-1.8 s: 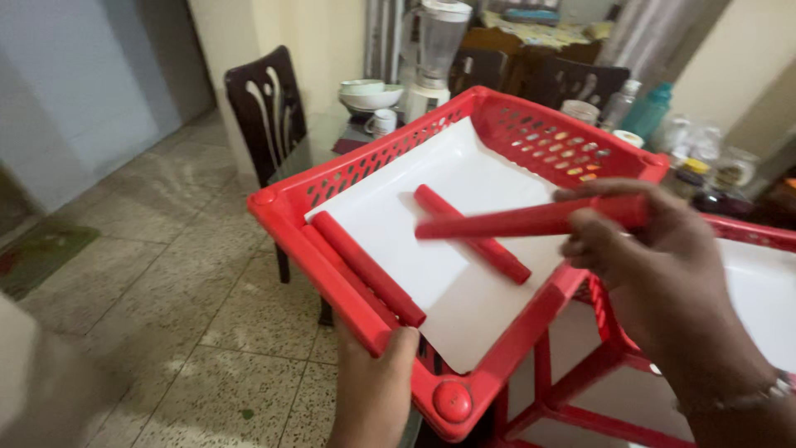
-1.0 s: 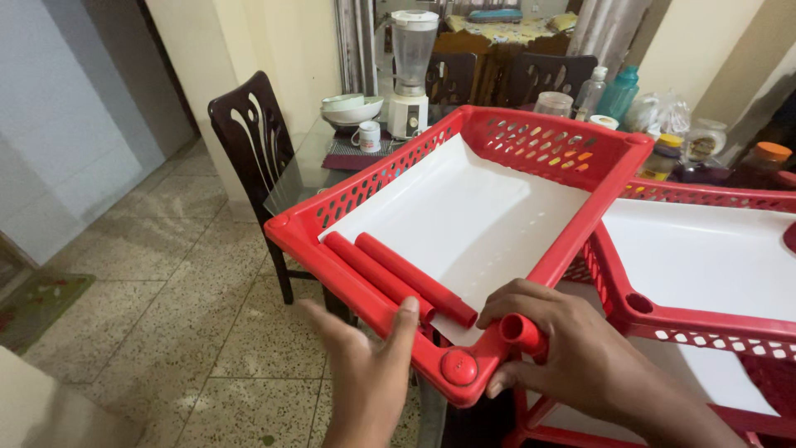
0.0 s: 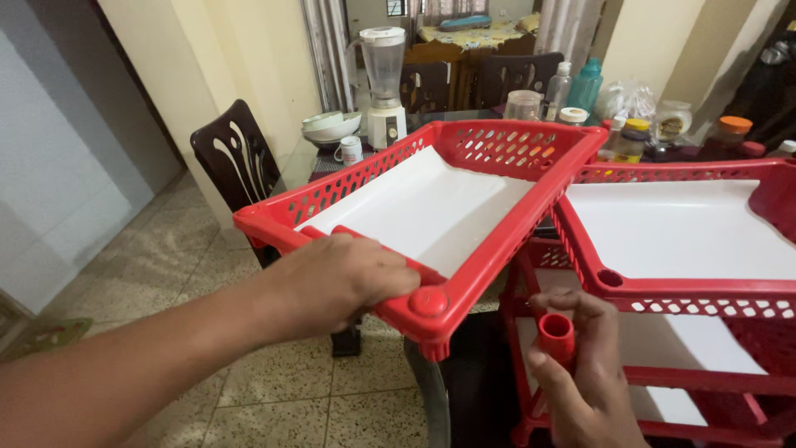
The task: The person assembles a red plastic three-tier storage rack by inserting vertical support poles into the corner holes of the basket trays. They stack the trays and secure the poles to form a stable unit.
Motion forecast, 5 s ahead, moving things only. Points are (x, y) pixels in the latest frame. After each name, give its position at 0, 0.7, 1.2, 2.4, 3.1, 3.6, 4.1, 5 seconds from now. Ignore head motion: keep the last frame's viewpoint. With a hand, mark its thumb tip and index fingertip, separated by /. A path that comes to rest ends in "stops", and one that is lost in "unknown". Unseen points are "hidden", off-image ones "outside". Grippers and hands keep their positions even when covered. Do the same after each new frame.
red plastic basket tray with white liner: (423, 214) (461, 208) (532, 225) (639, 263) (668, 267) (631, 274) (651, 283) (647, 286)
red plastic support pole: (556, 342) (588, 336) (567, 362) (598, 400) (673, 410) (683, 435) (672, 411) (655, 426)
red plastic support pole: (388, 253) (494, 209) (604, 187) (678, 229) (690, 224) (698, 221) (723, 228) (721, 221)
red plastic support pole: (326, 238) (454, 223) (592, 202) (670, 244) (681, 241) (689, 239) (716, 244) (715, 237)
left hand: (374, 299)/(389, 293) (401, 291)/(433, 274) (479, 317)/(526, 305) (594, 379)/(642, 344) (661, 367)/(704, 268) (655, 392)/(687, 309) (680, 405)/(791, 293) (634, 377)/outside
right hand: (541, 355)/(557, 300) (664, 367)/(622, 358) (643, 394)/(614, 386) outside/(602, 427) (658, 447)/(669, 436) outside (643, 416)/(656, 428) outside/(641, 435)

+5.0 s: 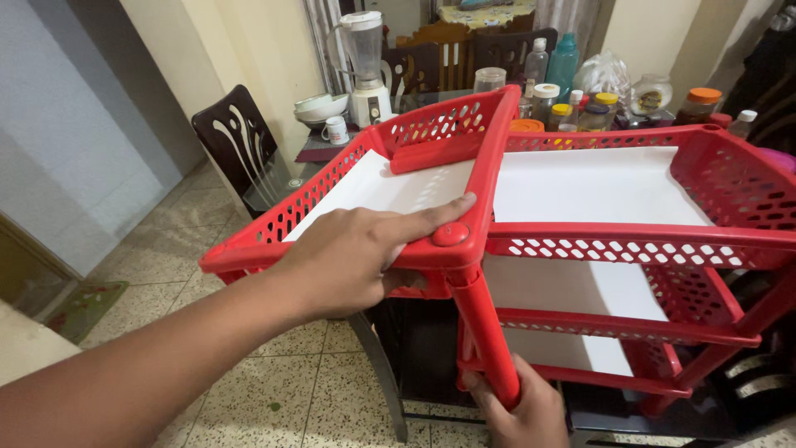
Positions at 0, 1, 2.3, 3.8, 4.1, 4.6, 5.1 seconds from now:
red plastic basket tray with white liner: (386, 197) (370, 206) (356, 206) (338, 183) stops
red plastic support pole: (488, 342) (500, 326) (487, 321) (466, 306) (466, 301) (458, 302) (454, 300)
red plastic support pole: (435, 148) (402, 165) (391, 164) (381, 162) (379, 158) (375, 158) (371, 159)
red plastic support pole: (433, 161) (404, 175) (392, 175) (381, 171) (379, 167) (375, 167) (371, 168)
left hand: (393, 269)/(481, 197) (487, 279)/(481, 209) (467, 271)/(460, 214) (424, 208)/(446, 180) (415, 195)/(442, 190) (398, 187)/(430, 176) (405, 201)/(432, 185)
right hand: (468, 378)/(478, 351) (467, 362)/(476, 365) (458, 343)/(472, 337) (428, 302)/(444, 326) (434, 306)/(446, 326) (428, 316)/(438, 326) (439, 335)/(451, 335)

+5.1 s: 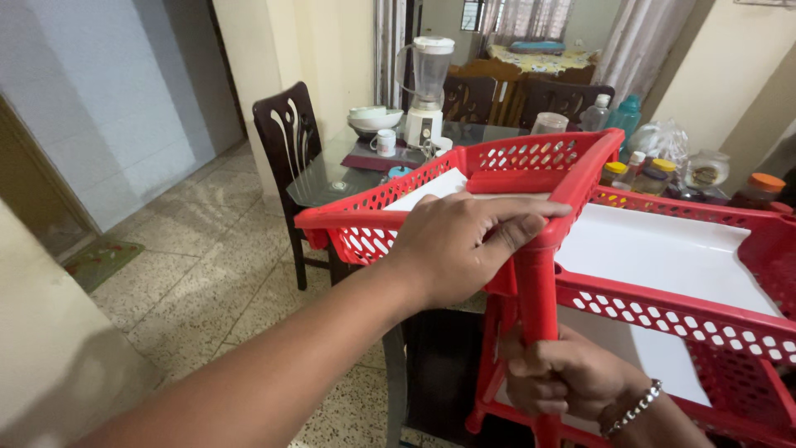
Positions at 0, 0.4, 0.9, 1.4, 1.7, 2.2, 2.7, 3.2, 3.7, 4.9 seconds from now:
red plastic basket tray with white liner: (466, 189) (456, 189) (456, 195) (470, 203) (462, 200) (470, 203) (468, 202) (457, 197) (465, 194) (418, 192)
red plastic support pole: (540, 330) (536, 333) (557, 341) (548, 359) (555, 357) (550, 355) (549, 353) (481, 364) (429, 347) (247, 307)
red plastic support pole: (507, 172) (504, 172) (505, 172) (518, 173) (511, 173) (519, 173) (523, 174) (521, 159) (535, 161) (686, 102)
red plastic support pole: (504, 181) (502, 180) (503, 181) (516, 184) (510, 184) (517, 183) (520, 184) (515, 168) (525, 172) hidden
left hand: (551, 222)/(565, 210) (545, 229)/(565, 207) (570, 243)/(577, 217) (574, 269)/(576, 237) (612, 290)/(552, 233) (602, 280)/(555, 254) (595, 279)/(553, 255) (502, 284)/(480, 268) (425, 278)/(430, 251) (387, 219)/(396, 193)
right hand: (520, 362)/(532, 365) (501, 362)/(514, 355) (518, 369)/(525, 388) (506, 364)/(518, 387) (511, 342)/(523, 371) (513, 352)/(521, 379) (515, 361)/(522, 376) (589, 392)/(544, 349) (536, 186)/(534, 185) (721, 15)/(701, 23)

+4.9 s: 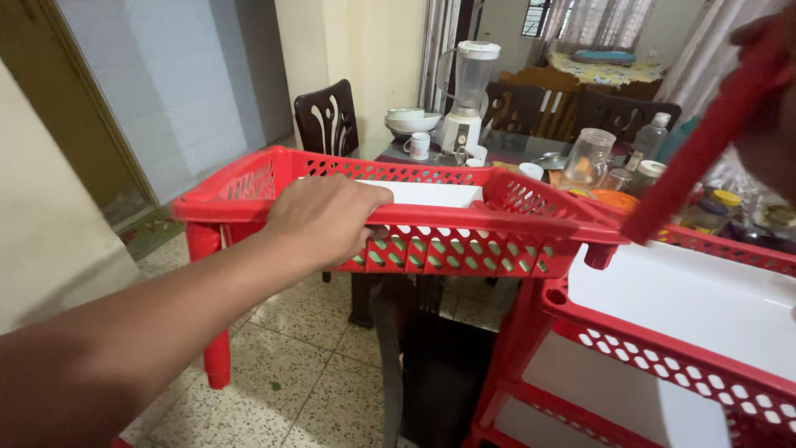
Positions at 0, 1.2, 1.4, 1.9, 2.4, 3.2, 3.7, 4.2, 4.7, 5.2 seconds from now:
red plastic basket tray with white liner: (398, 212) (342, 221) (355, 220) (362, 220) (370, 226) (384, 217) (391, 218) (383, 223) stops
red plastic support pole: (211, 305) (156, 271) (172, 267) (195, 263) (205, 263) (220, 303) (230, 330) hidden hidden hidden
red plastic support pole: (703, 143) (596, 242) (559, 269) (560, 279) (645, 363) (553, 371) (566, 369) (545, 385) (549, 363) (554, 370)
red plastic support pole: hidden (447, 245) (458, 245) (470, 251) (477, 229) (297, 215) (304, 222) (299, 221) (293, 223) (296, 227)
left hand: (363, 236)/(376, 210) (274, 247)/(299, 235) (287, 253)/(309, 238) (430, 339)/(432, 292) (451, 281)/(465, 284) (468, 262)/(492, 251) (479, 270)/(495, 258) (479, 276)/(491, 264) (474, 280)/(491, 264) (460, 284)/(476, 271)
right hand: (746, 47)/(727, 54) (571, 265)/(569, 292) (538, 288)/(546, 309) (537, 297)/(533, 314) (647, 378)/(610, 375) (548, 410)/(564, 365) (571, 378)/(554, 381) (580, 371)/(525, 401) (514, 350)/(526, 377) (520, 375)/(527, 389)

